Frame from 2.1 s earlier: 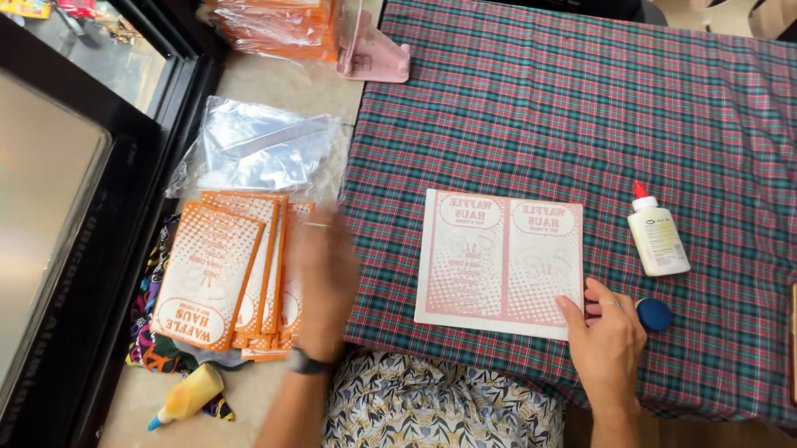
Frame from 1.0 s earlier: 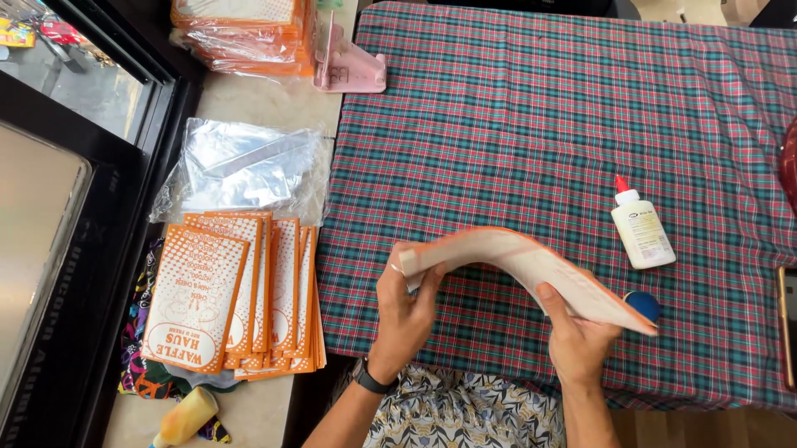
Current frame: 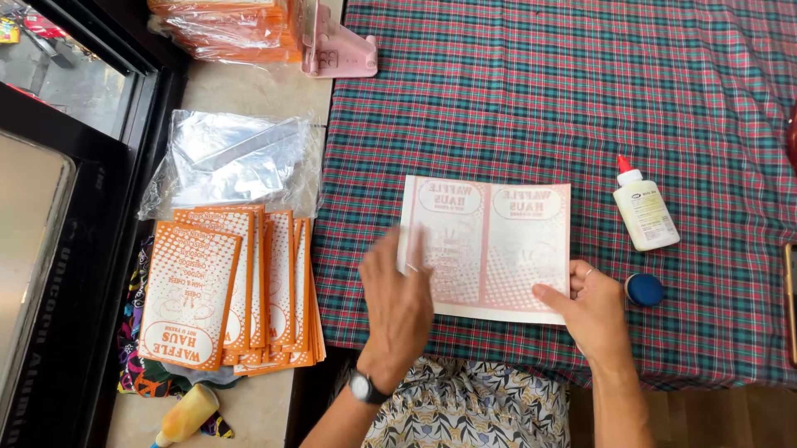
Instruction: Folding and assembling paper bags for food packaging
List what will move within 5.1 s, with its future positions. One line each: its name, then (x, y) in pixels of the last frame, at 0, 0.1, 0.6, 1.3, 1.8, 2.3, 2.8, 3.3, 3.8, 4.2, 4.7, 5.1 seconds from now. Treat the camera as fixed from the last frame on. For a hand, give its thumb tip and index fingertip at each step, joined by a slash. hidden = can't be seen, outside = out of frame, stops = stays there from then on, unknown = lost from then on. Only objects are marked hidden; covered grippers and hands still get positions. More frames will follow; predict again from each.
left hand: (423, 259)/(419, 227) (470, 308)/(478, 288) (472, 314)/(467, 315) (472, 310)/(470, 307) (474, 310)/(470, 308) (481, 314)/(468, 312) (470, 306)/(470, 307) (467, 300)/(461, 306) (423, 302)/(427, 296) (414, 300)/(408, 291) (411, 298)/(405, 293) (413, 285)/(409, 287)
right hand: (534, 291)/(544, 269) (533, 289)/(544, 269) (537, 290)/(553, 265) (488, 317)/(489, 301) (489, 320)/(487, 302) (490, 315)/(490, 305) (484, 314)/(487, 303) (479, 309)/(479, 298) (477, 307)/(479, 301) (479, 309)/(481, 300) (480, 311)/(483, 299) (482, 302)/(486, 293)

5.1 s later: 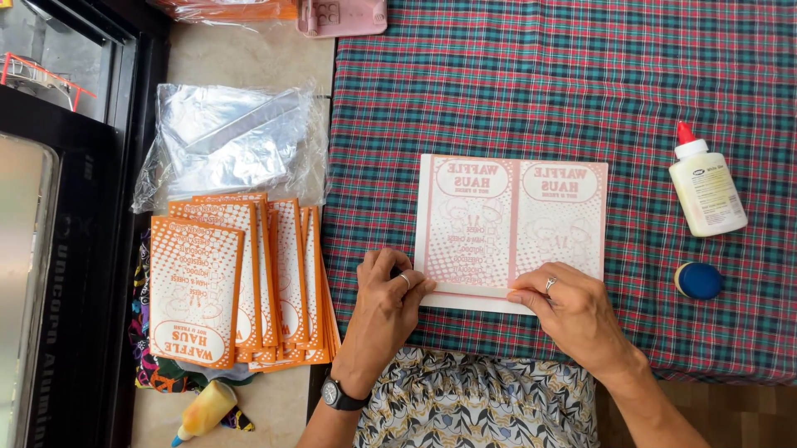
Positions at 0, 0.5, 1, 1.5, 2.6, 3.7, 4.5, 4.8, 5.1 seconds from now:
left hand: (431, 281)/(427, 282) (432, 280)/(423, 284) (431, 279)/(419, 285) (437, 317)/(456, 283) (516, 363)/(504, 289) (522, 371)/(533, 291) stops
right hand: (508, 298)/(513, 288) (507, 294)/(514, 291) (507, 295)/(518, 290) (506, 296)/(518, 294) (539, 302)/(544, 294) (553, 302)/(565, 298) (582, 299)/(594, 290) (584, 298)/(600, 283) (602, 294)/(605, 281)

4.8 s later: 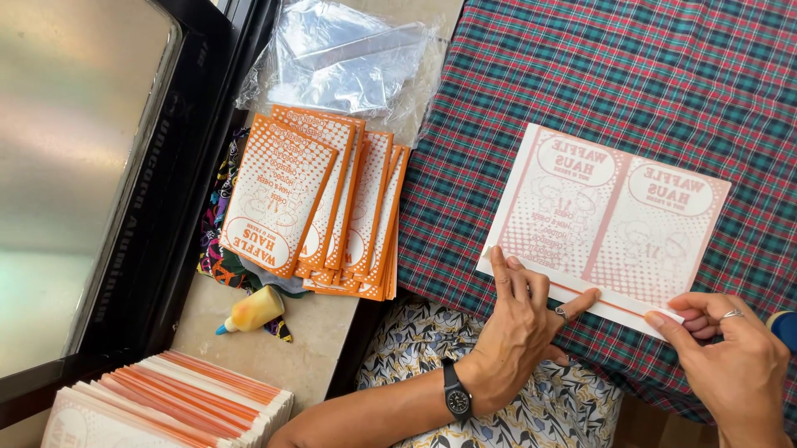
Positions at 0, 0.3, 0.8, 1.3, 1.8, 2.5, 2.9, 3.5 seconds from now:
right hand: (652, 315)/(675, 304) (673, 316)/(682, 304) stops

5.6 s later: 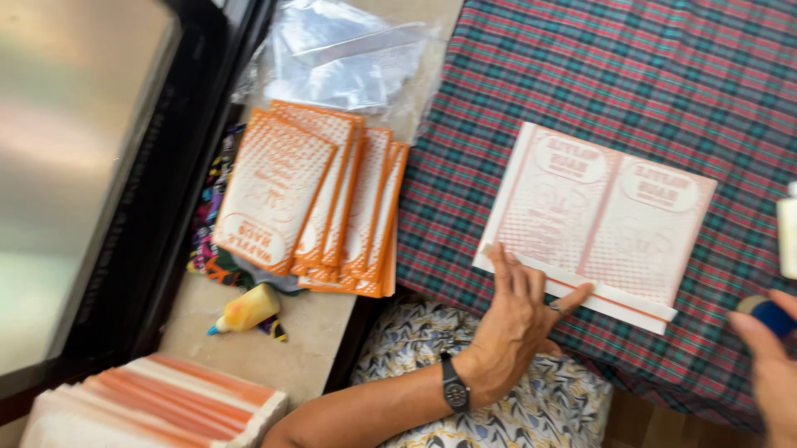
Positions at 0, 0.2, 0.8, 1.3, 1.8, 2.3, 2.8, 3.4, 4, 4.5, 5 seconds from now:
small round blue-lidded jar: hidden (663, 311) (653, 312) (603, 301) (606, 301) (567, 292) (530, 269) (529, 270) (531, 270) stops
left hand: (561, 356)/(599, 282) (557, 356)/(596, 282) (551, 356)/(595, 280) (557, 354)/(589, 281) (556, 352)/(592, 281) (531, 350)/(533, 268) (527, 341)/(542, 274) (520, 299)/(539, 279) (521, 299)/(539, 281) (522, 298)/(541, 279) (546, 335)/(543, 279)

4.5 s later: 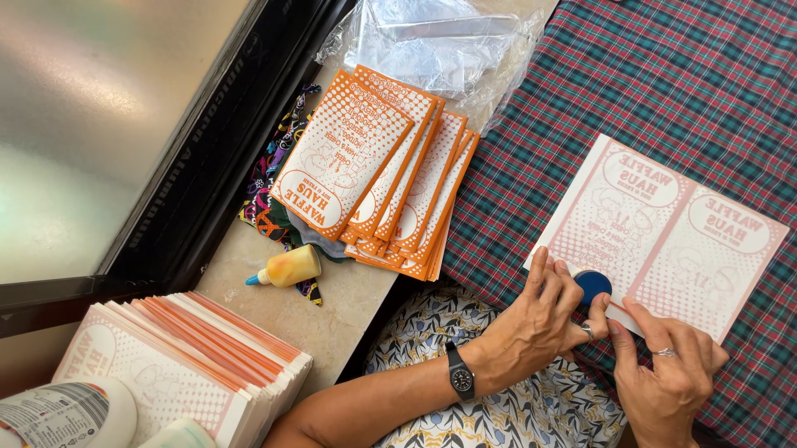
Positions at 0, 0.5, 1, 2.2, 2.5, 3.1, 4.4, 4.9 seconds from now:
small round blue-lidded jar: (592, 289) (592, 289) (587, 297) hidden hidden (492, 228) stops
left hand: (577, 314)/(603, 298) (591, 357)/(606, 299) (604, 323)/(603, 316) (527, 263)/(548, 263) (505, 243)/(537, 242) (540, 262)/(540, 266) (634, 324)/(641, 309) (670, 347)/(672, 337)
right hand: (613, 314)/(628, 302) (612, 313)/(620, 303) (612, 325)/(616, 308) (617, 327)/(622, 315) (616, 327)/(621, 311) (590, 297)/(602, 291) (693, 356)/(697, 350) (699, 350)/(695, 345)

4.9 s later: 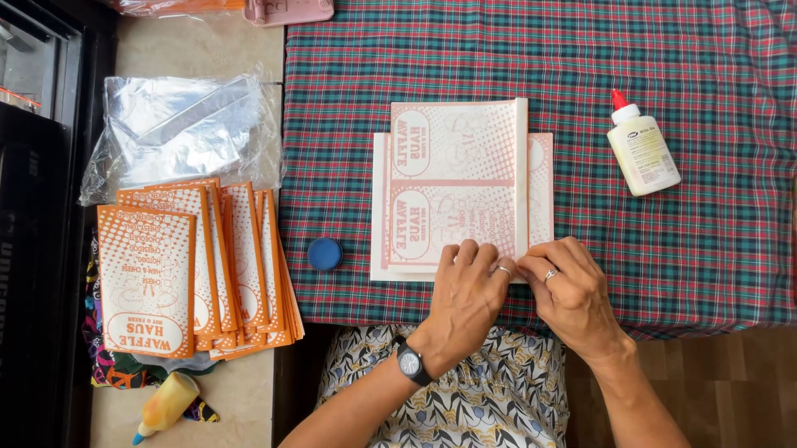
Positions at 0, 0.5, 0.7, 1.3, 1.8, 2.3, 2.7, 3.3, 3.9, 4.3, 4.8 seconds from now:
left hand: (507, 274)/(506, 264) (512, 264)/(498, 264) (511, 262)/(497, 262) (509, 261)/(497, 260) (511, 259)/(503, 243) (459, 264)/(433, 260) (449, 255)/(429, 262) (410, 257)/(396, 260) (402, 256)/(391, 245) (346, 261)/(356, 232) (471, 287)/(476, 260)
right hand: (528, 263)/(522, 262) (531, 264)/(531, 265) (528, 264)/(532, 270) (526, 264)/(534, 273) (536, 289)/(524, 285) (522, 297)/(511, 276) (508, 294)/(487, 269) (513, 288)/(485, 267) (504, 292)/(485, 267) (513, 289)/(485, 265) (506, 290)/(488, 267)

